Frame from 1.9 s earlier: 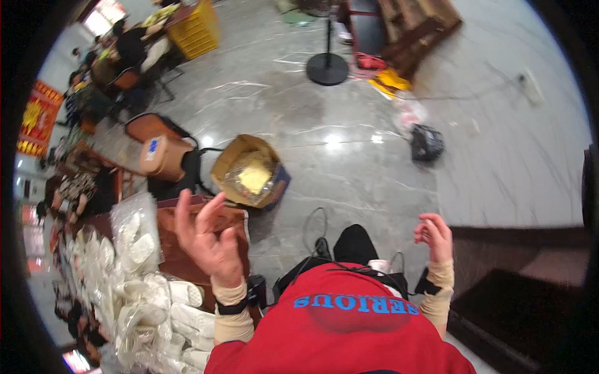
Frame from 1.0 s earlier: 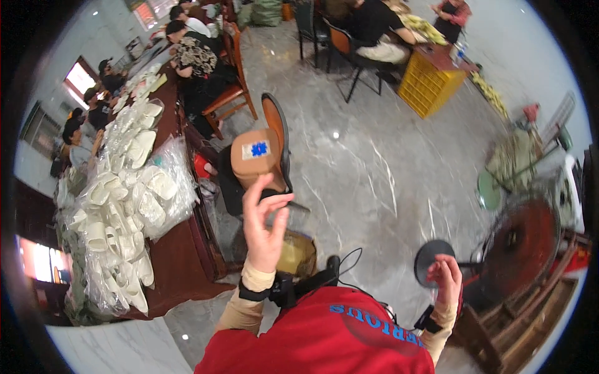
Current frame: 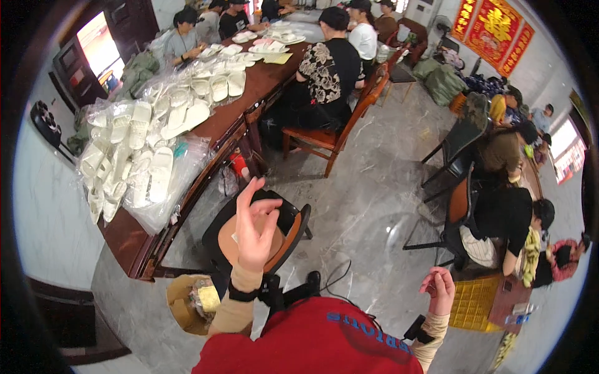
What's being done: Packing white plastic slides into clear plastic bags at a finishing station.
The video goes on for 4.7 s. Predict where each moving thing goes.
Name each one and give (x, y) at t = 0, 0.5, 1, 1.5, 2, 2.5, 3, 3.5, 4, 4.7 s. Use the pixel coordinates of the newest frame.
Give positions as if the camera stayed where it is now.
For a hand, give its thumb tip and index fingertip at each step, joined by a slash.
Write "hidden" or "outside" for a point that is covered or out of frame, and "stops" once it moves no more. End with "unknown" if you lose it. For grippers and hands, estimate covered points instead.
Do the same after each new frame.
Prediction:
pair of white slides: (227, 86) (227, 86) (227, 86) (227, 86) (237, 60) (231, 104) (237, 116) (228, 123) (230, 116) (239, 96)
clear plastic bag: (227, 88) (227, 88) (227, 88) (227, 88) (236, 60) (235, 104) (239, 117) (232, 121) (235, 117) (234, 122)
left hand: (272, 213)/(252, 179) (259, 150)/(237, 139) (254, 149)/(242, 140) (232, 89)/(226, 80) (199, 106)/(197, 107) (205, 127)/(208, 128) (213, 130)/(213, 131) (204, 136)/(195, 136) (216, 135)/(203, 133) (215, 140)/(204, 135)
right hand: (439, 274)/(433, 271) (420, 139)/(416, 141) (302, 85)/(297, 90) (226, 83)/(224, 93) (227, 43)/(225, 48) (241, 63)/(236, 71) (247, 96)/(248, 96) (238, 104)/(238, 105) (240, 102)/(235, 103) (249, 86)/(248, 85)

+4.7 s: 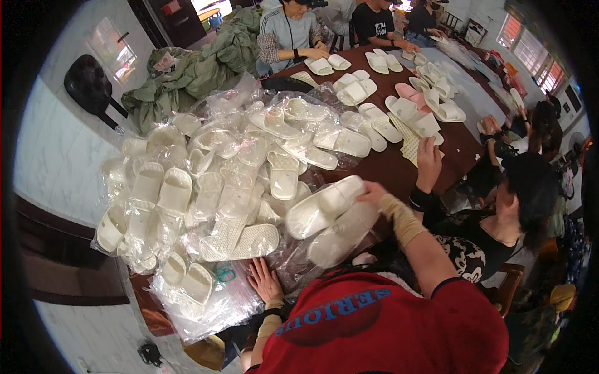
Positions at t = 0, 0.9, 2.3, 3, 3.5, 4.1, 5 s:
pair of white slides: (332, 220) (391, 180) stops
clear plastic bag: (309, 251) (312, 239) hidden hidden hidden hidden hidden
pair of white slides: (329, 143) (347, 139) (285, 264) (297, 249) (298, 253) (362, 187) (411, 143)
clear plastic bag: (329, 145) (342, 136) (298, 252) (306, 242) (308, 245) (309, 248) (314, 234)
left hand: (273, 271)/(260, 258) (278, 271)/(265, 258) (260, 287)/(251, 275) (275, 278)/(261, 266) (276, 277)/(261, 265) (273, 276)/(261, 263) (271, 280)/(257, 269)
right hand: (356, 200)/(355, 191) (304, 115)/(308, 120) (339, 223)/(344, 220) (337, 217)/(333, 216) (318, 232)/(314, 215) (383, 170)/(386, 153) (327, 133)/(329, 134)

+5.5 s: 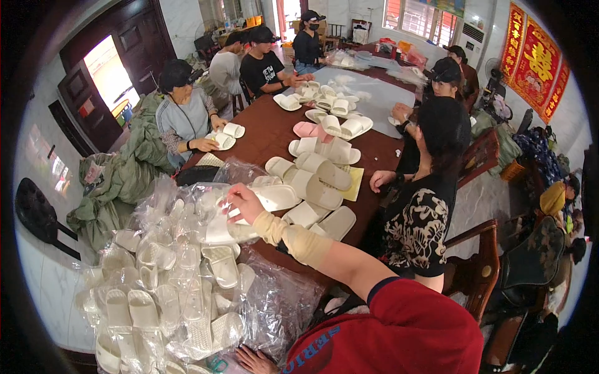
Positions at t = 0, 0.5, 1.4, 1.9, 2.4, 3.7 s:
pair of white slides: (253, 210) (269, 326) (280, 306) (291, 305) (291, 296) (291, 276)
clear plastic bag: (245, 210) (266, 317) (271, 317) (275, 325) (268, 329) (269, 320)
left hand: (257, 351)/(242, 346) (265, 349)/(253, 346) (265, 348)/(249, 344) (265, 347)/(245, 344) (246, 365)/(238, 359) (267, 348)/(248, 343)
right hand: (229, 195)/(229, 195) (248, 289)/(248, 290) (296, 292)/(296, 283) (307, 293)/(307, 285) (301, 279)/(299, 265) (295, 252)/(301, 242)

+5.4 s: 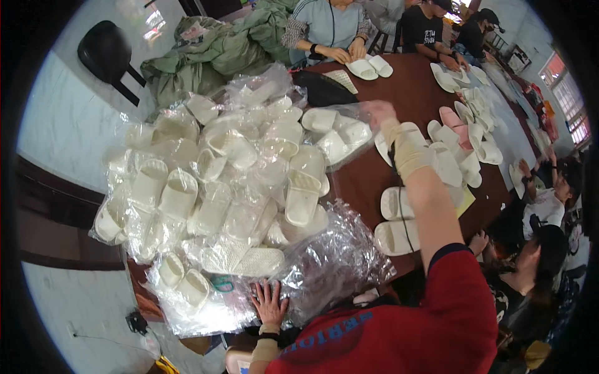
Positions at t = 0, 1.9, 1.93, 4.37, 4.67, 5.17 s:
bagged pair of white slides: (337, 133) (310, 273) (307, 272) (293, 216) stops
pair of white slides: (305, 187) (305, 187) (305, 187) (344, 144) (365, 164) (318, 289)
clear plastic bag: (305, 187) (305, 187) (305, 187) (347, 137) (379, 159) (328, 280)
left hand: (287, 300)/(276, 284) (276, 291)/(269, 282) (273, 291)/(267, 282) (290, 281)/(280, 266) (285, 288)/(275, 274) (286, 286)/(276, 272)
right hand: (367, 109)/(370, 105) (345, 268)/(332, 256) (342, 269)/(331, 257) (372, 135)/(377, 132) (415, 137)/(414, 133) (338, 218)/(337, 211)

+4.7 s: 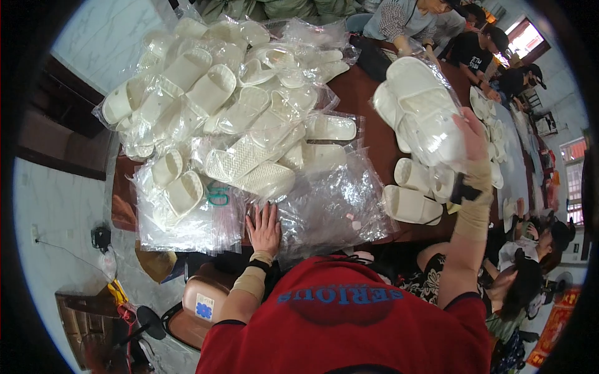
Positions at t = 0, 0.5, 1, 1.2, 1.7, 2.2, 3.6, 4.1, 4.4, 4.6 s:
pair of white slides: (421, 112) (336, 212) (326, 216) (326, 214) (311, 216) (316, 220) (417, 148) (413, 128) stops
clear plastic bag: (426, 120) (343, 216) (336, 216) (337, 216) (324, 216) (317, 219) (316, 216) (287, 220) stops
bagged pair of white slides: (255, 110) (255, 110) (255, 110) (255, 110) (255, 110) (255, 110) (255, 110) (255, 110) (260, 108) (275, 87)
left hand: (279, 224)/(274, 205) (280, 222)/(276, 204) (268, 221)/(267, 208) (272, 202)/(269, 193) (254, 210)/(246, 195) (268, 217)/(258, 201) (272, 215)/(263, 199) stops
right hand: (456, 118)/(455, 115) (367, 162)/(367, 155) (380, 193)/(386, 191) (371, 188)/(379, 181) (364, 189)/(357, 189) (351, 218)/(352, 214) (449, 154)/(457, 145) (293, 134)/(288, 127) (290, 107)/(288, 103) (350, 63)/(345, 61)

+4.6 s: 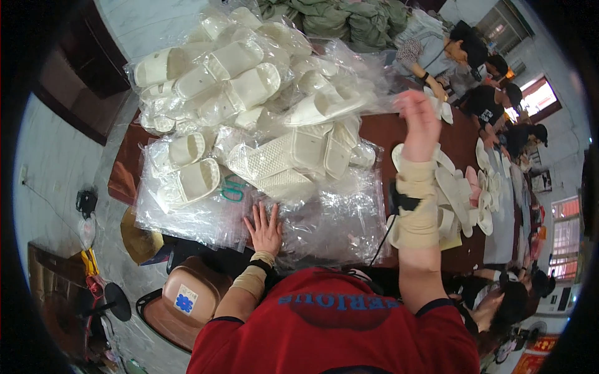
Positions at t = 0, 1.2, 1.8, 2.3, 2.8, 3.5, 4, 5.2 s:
bagged pair of white slides: (328, 101) (306, 233) (300, 236) (288, 229) (277, 220) (288, 216) (283, 221) (304, 239)
left hand: (279, 223)/(275, 205) (271, 227)/(267, 210) (278, 229)/(269, 209) (268, 229)/(256, 210) (256, 211)/(251, 191) (248, 214)/(245, 197) (262, 221)/(258, 201) (268, 232)/(269, 213)
right hand: (403, 101)/(398, 98) (380, 214)/(380, 211) (331, 221)/(338, 219) (325, 225)/(329, 222) (318, 224)/(321, 221) (326, 223)/(330, 214) (319, 233)/(320, 223) (333, 235)/(343, 225)

